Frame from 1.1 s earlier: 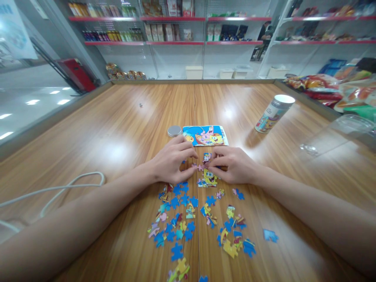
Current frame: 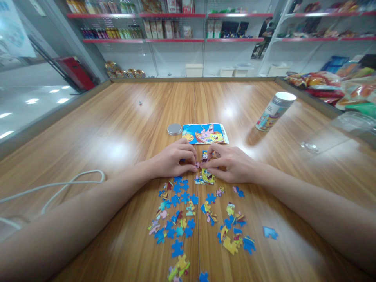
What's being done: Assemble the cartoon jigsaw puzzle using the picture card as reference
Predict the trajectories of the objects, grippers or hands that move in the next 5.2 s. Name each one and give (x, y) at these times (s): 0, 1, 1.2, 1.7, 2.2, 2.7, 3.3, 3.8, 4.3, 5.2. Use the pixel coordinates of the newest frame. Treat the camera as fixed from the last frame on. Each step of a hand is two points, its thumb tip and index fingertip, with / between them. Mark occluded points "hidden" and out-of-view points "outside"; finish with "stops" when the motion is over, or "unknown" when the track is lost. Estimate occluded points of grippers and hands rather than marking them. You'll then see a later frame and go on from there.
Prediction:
mostly blue jigsaw piece: hidden hidden (184, 157) (191, 157) (197, 158) (199, 157) (201, 155) (201, 154) (201, 154) (198, 146)
left hand: (198, 171)/(194, 169) (185, 159)/(181, 159) (184, 154)/(185, 155) (187, 156)/(184, 155) (196, 156)/(198, 157) (198, 155)/(201, 156) (202, 155)/(198, 155) (201, 154)/(201, 154) (202, 156)/(201, 156) (201, 169)/(203, 150)
right hand: (210, 170)/(200, 168) (213, 159)/(206, 156) (213, 160)/(206, 158) (212, 160)/(206, 159) (211, 160)/(204, 158) (210, 160)/(203, 158) (204, 154)/(206, 158) (204, 154)/(206, 159) (203, 153)/(204, 157) (200, 150)/(201, 154)

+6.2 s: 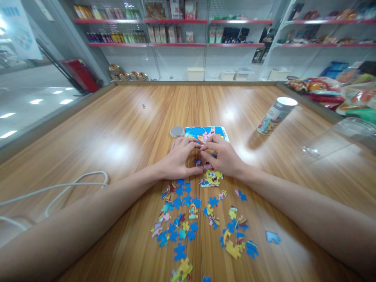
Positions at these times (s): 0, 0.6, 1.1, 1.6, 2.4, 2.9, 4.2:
mostly blue jigsaw piece: (201, 149) (213, 157) stops
left hand: (203, 169)/(204, 150) (185, 158)/(201, 165) (194, 167)/(212, 173) (195, 167)/(212, 173) (192, 162)/(206, 166) (178, 153)/(188, 160) (181, 154)/(191, 162)
right hand: (204, 153)/(201, 154) (218, 157)/(219, 155) (220, 168)/(222, 164) (219, 168)/(223, 164) (218, 165)/(226, 162) (241, 204)/(244, 188) (196, 216)/(194, 220)

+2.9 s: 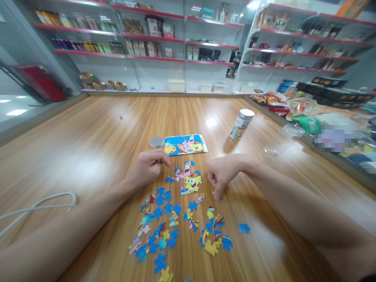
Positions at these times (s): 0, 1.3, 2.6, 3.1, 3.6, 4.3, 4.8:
multicolored cartoon jigsaw piece: hidden (169, 224) (186, 166) (179, 164) (182, 166) (179, 172) (179, 172)
left hand: (159, 163)/(169, 168) (161, 164)/(171, 170) (182, 172)/(184, 174) (180, 165)/(181, 170) (176, 169)/(179, 171) (171, 177)/(182, 181) (171, 177)/(181, 181)
right hand: (219, 204)/(222, 189) (178, 223)/(176, 228) (185, 157)/(190, 166) (180, 168)/(180, 165) (185, 161)/(187, 163) (185, 171)/(188, 175) (186, 166)/(189, 170)

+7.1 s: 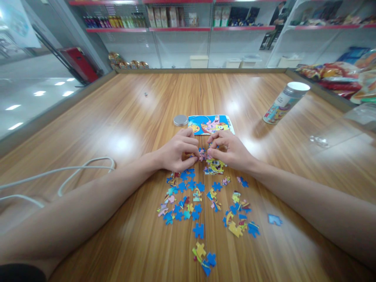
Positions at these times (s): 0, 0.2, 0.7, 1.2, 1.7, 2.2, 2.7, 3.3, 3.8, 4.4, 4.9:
left hand: (197, 159)/(200, 163) (196, 159)/(197, 163) (197, 159)/(203, 161) (197, 160)/(206, 161) (198, 164)/(209, 164) (203, 156)/(208, 151) (201, 145)/(204, 144) (183, 123)/(188, 125) (190, 163)/(187, 159) (187, 161)/(184, 158) (188, 161)/(187, 157)
right hand: (207, 151)/(210, 155) (207, 154)/(209, 157) (206, 154)/(206, 156) (207, 158)/(207, 153) (212, 151)/(209, 148) (214, 145)/(212, 141) (215, 144)/(211, 142) (231, 140)/(223, 128) (232, 147)/(224, 142) stops

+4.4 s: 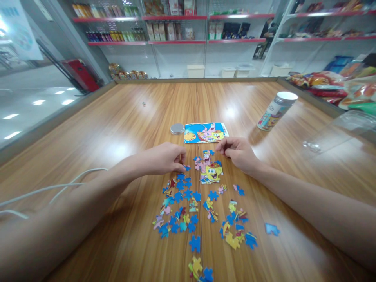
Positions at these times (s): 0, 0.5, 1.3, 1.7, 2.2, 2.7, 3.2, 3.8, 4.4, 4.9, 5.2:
blue jigsaw piece with pink edge: (187, 168) (185, 167) (206, 152) (214, 149) (212, 158) (211, 158) hidden hidden hidden (213, 160) (213, 160)
left hand: (183, 169)/(181, 167) (185, 169)/(184, 165) (205, 152)/(205, 149) (207, 167)/(212, 156) (207, 167)/(212, 154) (207, 167)/(213, 155) (206, 167)/(212, 156) (207, 167)/(212, 155) (207, 168)/(211, 156) (206, 167)/(212, 157) (206, 173)/(214, 168)
right hand: (227, 154)/(218, 152) (227, 154)/(218, 152) (208, 152)/(207, 156) (216, 147)/(217, 149) (213, 152)/(208, 154) (212, 154)/(207, 157) (212, 158)/(211, 160) (213, 157)/(212, 157) (212, 157)/(214, 159) (216, 152)/(214, 152) (215, 156)/(212, 156)

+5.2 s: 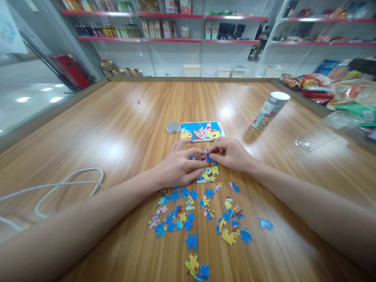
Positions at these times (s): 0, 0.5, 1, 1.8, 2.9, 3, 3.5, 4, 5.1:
left hand: (202, 171)/(210, 167) (202, 171)/(210, 166) (202, 170)/(211, 164) (191, 140)/(191, 146) (175, 180)/(176, 174) (176, 180)/(174, 175) (194, 166)/(193, 167) (194, 166)/(194, 166) (195, 174)/(202, 173)
right hand: (211, 155)/(208, 155) (208, 155)/(207, 154) (209, 159)/(205, 148) (210, 156)/(209, 151) (219, 158)/(210, 157) (218, 159)/(209, 158) (206, 161)/(201, 155) (205, 160)/(202, 156) (237, 185)/(236, 180)

